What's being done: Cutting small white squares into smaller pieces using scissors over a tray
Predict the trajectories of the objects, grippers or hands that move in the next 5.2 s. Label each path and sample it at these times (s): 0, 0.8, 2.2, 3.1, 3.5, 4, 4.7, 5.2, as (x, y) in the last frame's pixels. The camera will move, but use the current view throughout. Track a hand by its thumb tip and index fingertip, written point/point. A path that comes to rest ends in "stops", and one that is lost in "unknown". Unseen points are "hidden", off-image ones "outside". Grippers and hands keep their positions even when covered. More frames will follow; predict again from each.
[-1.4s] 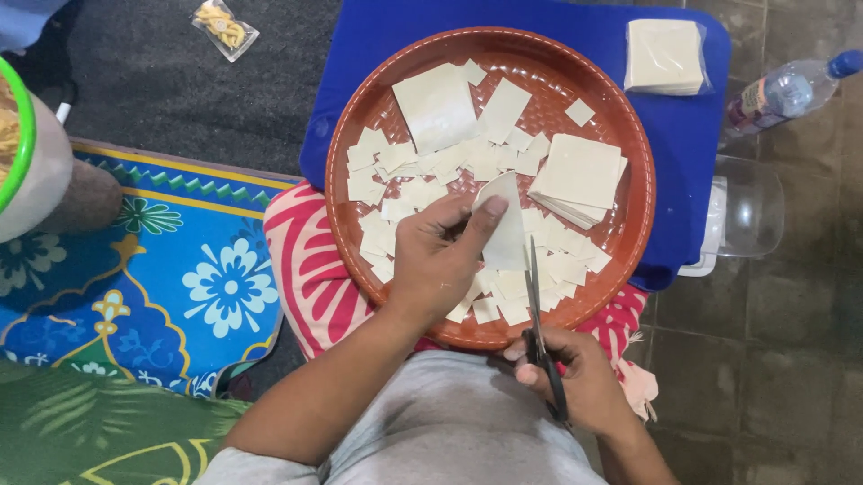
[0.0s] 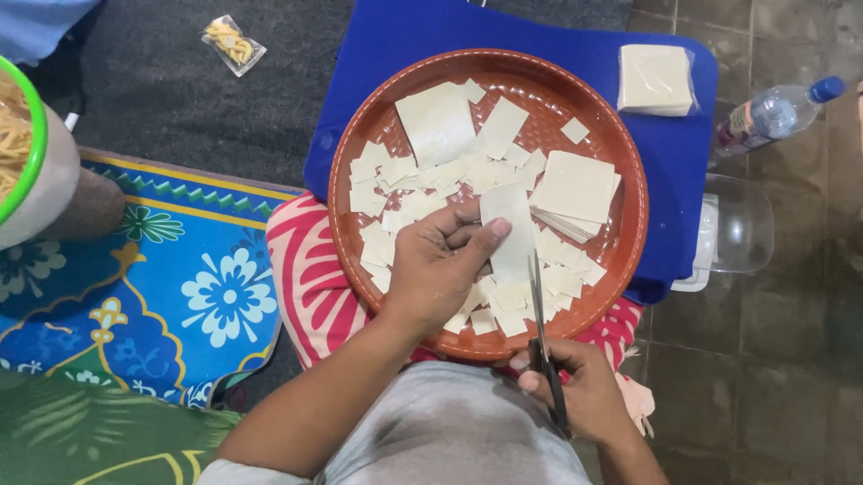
black-handled scissors: (542, 342) (543, 341) (548, 343) (549, 339) (553, 336) (549, 331) (560, 329) (553, 336)
white rectangular strip: (510, 233) (513, 237) (531, 255) (534, 272) (541, 279) (537, 276) (503, 276) (479, 291)
left hand: (498, 232)/(502, 213) (505, 238)/(506, 214) (516, 247)/(517, 232) (525, 254)/(525, 257) (531, 261)/(532, 262) (529, 257)/(528, 257) (495, 237)/(514, 259) (486, 250)/(493, 278)
right hand: (518, 384)/(516, 365) (519, 381)/(521, 372) (519, 376)/(525, 374) (521, 373)/(526, 374) (523, 372)/(525, 370) (521, 363)/(525, 368) (537, 367)/(543, 369) (539, 374)/(549, 385)

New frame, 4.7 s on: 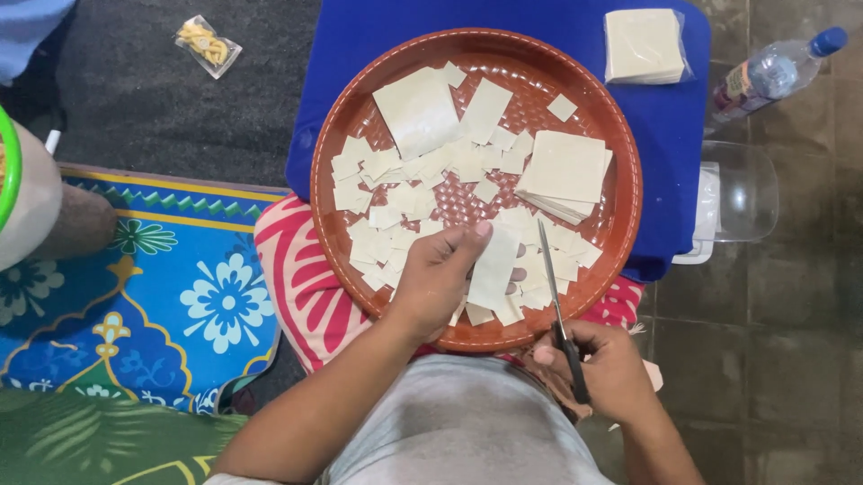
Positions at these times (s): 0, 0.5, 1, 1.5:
black-handled scissors: (560, 315) (553, 323) (569, 276) (646, 256)
white rectangular strip: (494, 268) (471, 286) (496, 300) (533, 274)
left hand: (482, 229)/(504, 249) (474, 242)/(485, 270) (482, 307)/(503, 249) (502, 278)/(506, 245)
right hand: (538, 356)/(544, 357) (540, 362)/(551, 373) (525, 312)/(536, 302) (578, 279)/(594, 274)

